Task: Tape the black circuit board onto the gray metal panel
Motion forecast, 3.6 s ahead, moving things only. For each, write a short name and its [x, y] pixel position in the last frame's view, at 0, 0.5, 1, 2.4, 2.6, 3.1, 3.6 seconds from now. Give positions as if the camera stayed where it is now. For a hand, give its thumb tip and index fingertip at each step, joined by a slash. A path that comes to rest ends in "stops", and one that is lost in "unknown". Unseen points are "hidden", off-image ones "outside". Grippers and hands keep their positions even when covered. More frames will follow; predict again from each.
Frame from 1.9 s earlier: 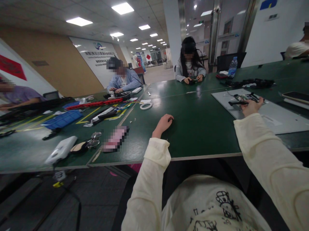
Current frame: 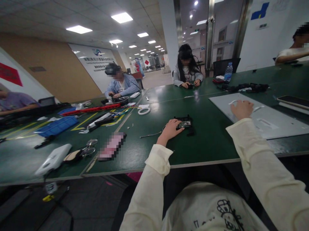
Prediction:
white tape strip: [237, 104] [236, 101] [167, 126] [171, 129] [170, 130] [170, 130] [166, 127]
white tape strip: [233, 102] [233, 102] [233, 102] [231, 101] [227, 98] [216, 91] [162, 132]
left hand: [183, 128]/[183, 122] [183, 128]/[182, 122] [180, 130]/[181, 125] [182, 129]/[181, 122] [182, 129]/[180, 123] [182, 129]/[180, 122] [176, 130]/[181, 126]
right hand: [230, 105]/[233, 103] [234, 99]/[232, 100] [171, 125]/[167, 125] [236, 95]/[234, 96] unknown

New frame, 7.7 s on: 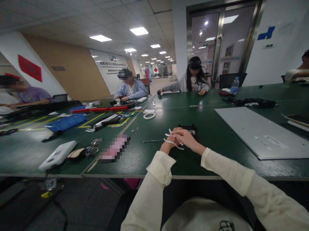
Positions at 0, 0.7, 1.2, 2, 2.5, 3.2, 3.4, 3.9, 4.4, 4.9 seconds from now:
black circuit board: [189, 132] [190, 132] [189, 131] [190, 133] [190, 133] [189, 127] [188, 124] [189, 126] [189, 129] [192, 132]
gray metal panel: [258, 130] [258, 130] [258, 130] [264, 130] [262, 130] [231, 133] [214, 134] [200, 135] [197, 135] [192, 139]
right hand: [175, 136]/[170, 136] [174, 141]/[168, 139] [175, 144]/[171, 137] [229, 122]/[235, 123] [226, 122]/[233, 121] [204, 132]/[208, 125] [195, 144]/[196, 134] [221, 126]/[225, 121] [219, 127]/[219, 123] [211, 126]/[210, 121]

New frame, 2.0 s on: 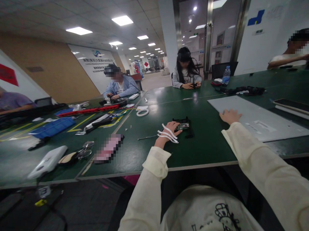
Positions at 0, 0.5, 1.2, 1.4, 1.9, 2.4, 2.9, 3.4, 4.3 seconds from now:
black circuit board: [182, 126] [183, 127] [181, 121] [180, 118] [181, 120] [182, 122] [185, 125] stops
gray metal panel: [252, 117] [250, 117] [221, 123] [205, 125] [193, 128] [190, 127] [186, 132] stops
white tape strip: [169, 131] [169, 130] [166, 127] [164, 126] [166, 127] [166, 127] [170, 129] stops
left hand: [181, 130]/[180, 124] [182, 132]/[179, 125] [180, 126]/[177, 120] [179, 124]/[175, 118] [180, 126]/[176, 119] [181, 127]/[177, 120] [183, 130]/[180, 124] stops
right hand: [221, 112]/[226, 112] [218, 113]/[224, 111] [197, 124]/[200, 117] [189, 136]/[189, 127] [213, 117]/[217, 112] [211, 118]/[212, 114] [204, 117]/[202, 113] stops

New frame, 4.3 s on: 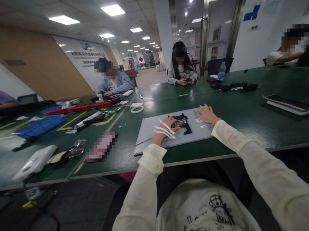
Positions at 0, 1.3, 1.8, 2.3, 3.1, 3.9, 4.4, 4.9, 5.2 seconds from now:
white tape strip: [167, 126] [164, 124] [179, 109] [184, 115] stops
white tape strip: [163, 133] [165, 133] [164, 132] [172, 127] [174, 125] stops
white tape strip: [165, 130] [165, 129] [162, 128] [171, 123] [173, 123] stops
left hand: [179, 128]/[177, 121] [172, 119]/[172, 115] [167, 118]/[168, 115] [173, 115]/[176, 110] [178, 119]/[181, 117] [178, 119]/[180, 117] [178, 119]/[180, 117] [178, 118]/[179, 116] [177, 115]/[177, 110]
right hand: [198, 114]/[197, 109] [174, 130]/[175, 132] [187, 114]/[186, 116] [189, 118]/[188, 119] [191, 120]/[191, 122] [189, 120]/[191, 120] [192, 120]/[186, 118] [192, 123]/[187, 121] [188, 118]/[185, 119]

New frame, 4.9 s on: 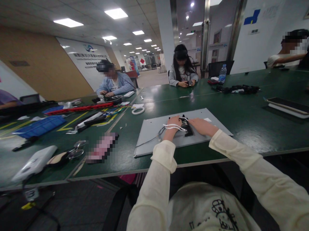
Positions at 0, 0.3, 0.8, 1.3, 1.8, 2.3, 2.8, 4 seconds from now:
white tape strip: [175, 128] [176, 129] [175, 129] [176, 129] [170, 128] [178, 141] [169, 148] [162, 115]
white tape strip: [174, 125] [174, 125] [173, 125] [174, 124] [185, 120] [191, 129] [188, 130] [191, 130]
left hand: [179, 120]/[180, 118] [178, 117]/[179, 112] [176, 114]/[177, 111] [177, 114]/[179, 112] [181, 112]/[185, 122] [186, 130]/[183, 132] [175, 134]/[174, 137] [164, 128]/[164, 133]
right hand: [194, 125]/[189, 123] [190, 120]/[186, 121] [185, 121]/[185, 125] [185, 121]/[185, 124] [194, 116]/[197, 121] [192, 127]/[197, 127] [201, 123]/[201, 123] [174, 119]/[172, 118]

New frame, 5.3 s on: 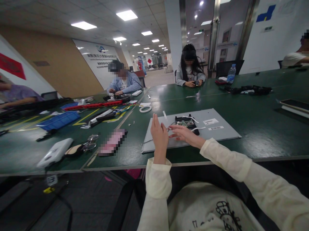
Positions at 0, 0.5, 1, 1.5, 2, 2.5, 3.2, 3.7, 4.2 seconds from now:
white tape strip: [165, 116] [168, 124] hidden hidden hidden hidden [166, 126] [167, 128] [169, 129]
left hand: [161, 124]/[158, 114] [173, 130]/[174, 128] [169, 128]/[169, 123] [170, 130]/[170, 127] [170, 130]/[172, 125] [169, 127]/[168, 121] [167, 132]/[167, 123] [169, 135]/[168, 125] [171, 134]/[168, 124]
right hand: [172, 132]/[169, 128] [172, 133]/[172, 132] [173, 134]/[171, 134] [172, 136]/[170, 136] [171, 136]/[170, 136] [172, 137]/[169, 135] [168, 148]/[162, 149] [169, 150]/[163, 152] [185, 140]/[177, 131]

